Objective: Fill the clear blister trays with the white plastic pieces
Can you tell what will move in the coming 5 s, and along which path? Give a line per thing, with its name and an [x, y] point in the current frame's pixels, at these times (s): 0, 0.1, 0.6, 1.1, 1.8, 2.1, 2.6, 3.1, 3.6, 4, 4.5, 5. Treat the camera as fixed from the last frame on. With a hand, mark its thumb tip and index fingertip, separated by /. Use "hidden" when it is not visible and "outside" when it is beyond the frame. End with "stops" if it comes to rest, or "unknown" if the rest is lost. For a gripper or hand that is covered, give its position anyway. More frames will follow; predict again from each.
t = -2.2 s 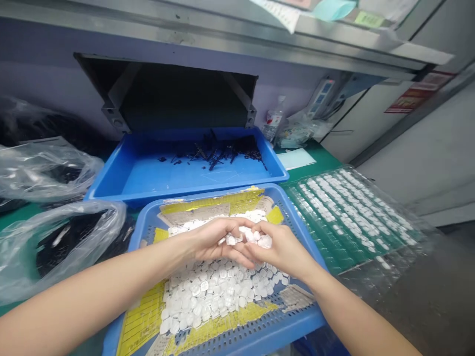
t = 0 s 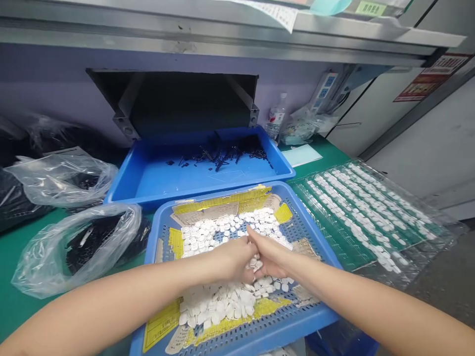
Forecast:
handful of white plastic pieces: [255, 263] [255, 245] [234, 218] [233, 216] [241, 223] [238, 216] [250, 225] [252, 229] [253, 231] [255, 225] [242, 221] [247, 225]
few white plastic pieces: hidden hidden [269, 238] [273, 233] [265, 227] [277, 221] [330, 195] [306, 187] [310, 189] hidden hidden hidden
few white plastic pieces: hidden hidden hidden hidden hidden hidden hidden hidden hidden hidden [262, 230] [262, 221]
left hand: [252, 272]/[257, 261] [252, 250]/[258, 239] [247, 216]/[246, 216] [246, 214]/[245, 212] [253, 223]/[255, 217] [251, 216]/[253, 211] [262, 229]/[261, 226] [268, 233]/[263, 230] [266, 233]/[264, 230] [260, 230]/[267, 219] [247, 223]/[254, 218] [248, 237]/[260, 212]
right hand: [244, 225]/[239, 244] [250, 216]/[242, 234] [260, 209]/[246, 224] [264, 207]/[258, 224] [257, 210]/[264, 226] [268, 203]/[277, 217] [324, 187]/[331, 195] [305, 181]/[301, 182] [320, 178]/[315, 179] [263, 202]/[245, 215] [259, 205]/[250, 218] [249, 222]/[252, 220]

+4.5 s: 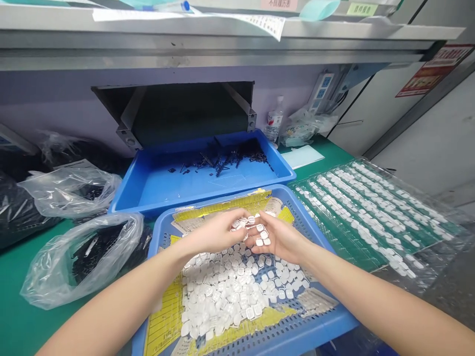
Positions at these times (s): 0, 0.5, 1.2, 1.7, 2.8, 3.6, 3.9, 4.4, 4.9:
handful of white plastic pieces: [241, 226] [246, 230] [243, 222] [243, 229] [240, 232] [249, 232] [249, 232] [250, 235] [271, 227]
few white plastic pieces: [262, 235] [261, 225] [267, 218] [260, 236] hidden hidden hidden hidden hidden
left hand: [246, 228]/[253, 224] [247, 243]/[259, 217] [248, 227]/[258, 218] [242, 239]/[263, 217] [253, 213]/[253, 224] [248, 217]/[254, 208] [247, 216]/[253, 208] [248, 223]/[264, 217] [240, 256]/[240, 250]
right hand: [258, 209]/[250, 223] [248, 227]/[251, 226] [267, 208]/[266, 210] [246, 220]/[247, 231] [282, 194]/[275, 193] [258, 209]/[241, 222] [261, 207]/[242, 219] [258, 210]/[243, 221] [263, 207]/[263, 214]

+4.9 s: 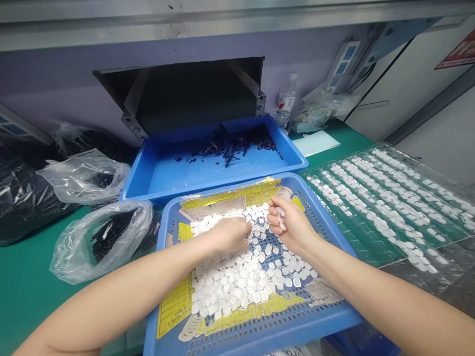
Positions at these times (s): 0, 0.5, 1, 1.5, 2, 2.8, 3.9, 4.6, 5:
handful of white plastic pieces: [281, 218] [268, 230] [287, 206] [282, 213] [262, 209] [261, 211] [372, 190] [390, 223] [387, 234]
left hand: [247, 245]/[248, 239] [260, 219]/[259, 220] [252, 241]/[259, 225] [258, 213]/[259, 215] [261, 209]/[260, 203] [251, 220]/[269, 200] [361, 201]/[404, 189] [420, 221]/[414, 228] [409, 231]/[404, 236]
right hand: [272, 196]/[272, 204] [259, 206]/[256, 218] [276, 189]/[277, 196] [272, 194]/[272, 197] [262, 198]/[256, 201] [264, 195]/[275, 206] [367, 179]/[349, 186] [382, 218]/[381, 223] [383, 242]/[383, 237]

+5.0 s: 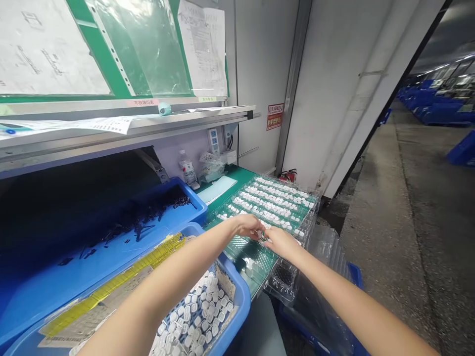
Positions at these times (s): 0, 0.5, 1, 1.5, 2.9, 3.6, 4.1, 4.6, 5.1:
handful of white plastic pieces: [263, 236] [280, 253] hidden hidden hidden hidden hidden hidden hidden
handful of white plastic pieces: hidden hidden hidden [173, 273] [180, 275] [178, 281] [176, 283] [175, 289] [169, 286]
left hand: [267, 228]/[268, 232] [187, 254]/[200, 256] [188, 318]/[193, 310] [171, 274]/[165, 273] [162, 353]/[167, 337] [156, 350]/outside [154, 316]/[151, 325] [159, 290]/[158, 298] [154, 265]/[164, 263]
right hand: [264, 243]/[266, 238] [288, 253]/[278, 251] [163, 272]/[167, 278] [167, 258]/[162, 272] [167, 264]/[169, 269] [165, 270]/[167, 272] [167, 271]/[163, 279] [163, 278]/[162, 289] [163, 263]/[155, 284]

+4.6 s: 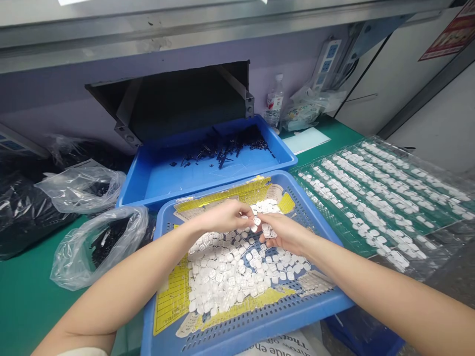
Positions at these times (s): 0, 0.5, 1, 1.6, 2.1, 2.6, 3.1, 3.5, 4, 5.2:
handful of white plastic pieces: [265, 228] [265, 225] [273, 219] [268, 223] [280, 220] [280, 218] [276, 220] [269, 211] [329, 168] hidden
left hand: [254, 224]/[249, 228] [255, 201]/[260, 202] [251, 248]/[251, 244] [272, 219]/[281, 213] [245, 236]/[245, 226] [244, 227]/[247, 217] [253, 219]/[249, 221] [266, 214]/[250, 219] [248, 261]/[257, 224] [248, 244]/[263, 246]
right hand: [254, 214]/[253, 222] [259, 202]/[252, 218] [264, 206]/[257, 199] [264, 201]/[261, 213] [266, 201]/[275, 208] [268, 198]/[271, 205] [266, 199]/[264, 202] [257, 206]/[257, 213] [319, 162]/[313, 167] [275, 209]/[268, 214]

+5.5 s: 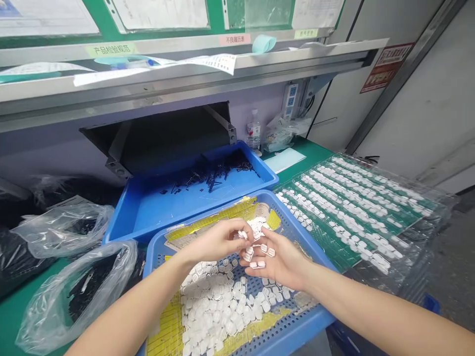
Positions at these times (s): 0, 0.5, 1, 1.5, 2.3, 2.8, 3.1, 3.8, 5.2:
handful of white plastic pieces: [254, 250] [254, 253] [255, 250] [250, 250] [248, 256] [248, 252] [251, 247] [245, 260] [266, 251]
left hand: [250, 242]/[252, 244] [248, 242]/[251, 242] [251, 242]/[254, 244] [248, 229]/[258, 235] [241, 240]/[264, 239] [237, 236]/[265, 233] [233, 229]/[251, 219] [256, 234]/[257, 250] [227, 270]/[231, 268]
right hand: [259, 226]/[247, 240] [259, 226]/[247, 241] [256, 232]/[252, 240] [255, 227]/[249, 242] [246, 237]/[242, 246] [248, 236]/[244, 240] [253, 241]/[253, 243] [236, 270]/[234, 262] [255, 234]/[256, 242]

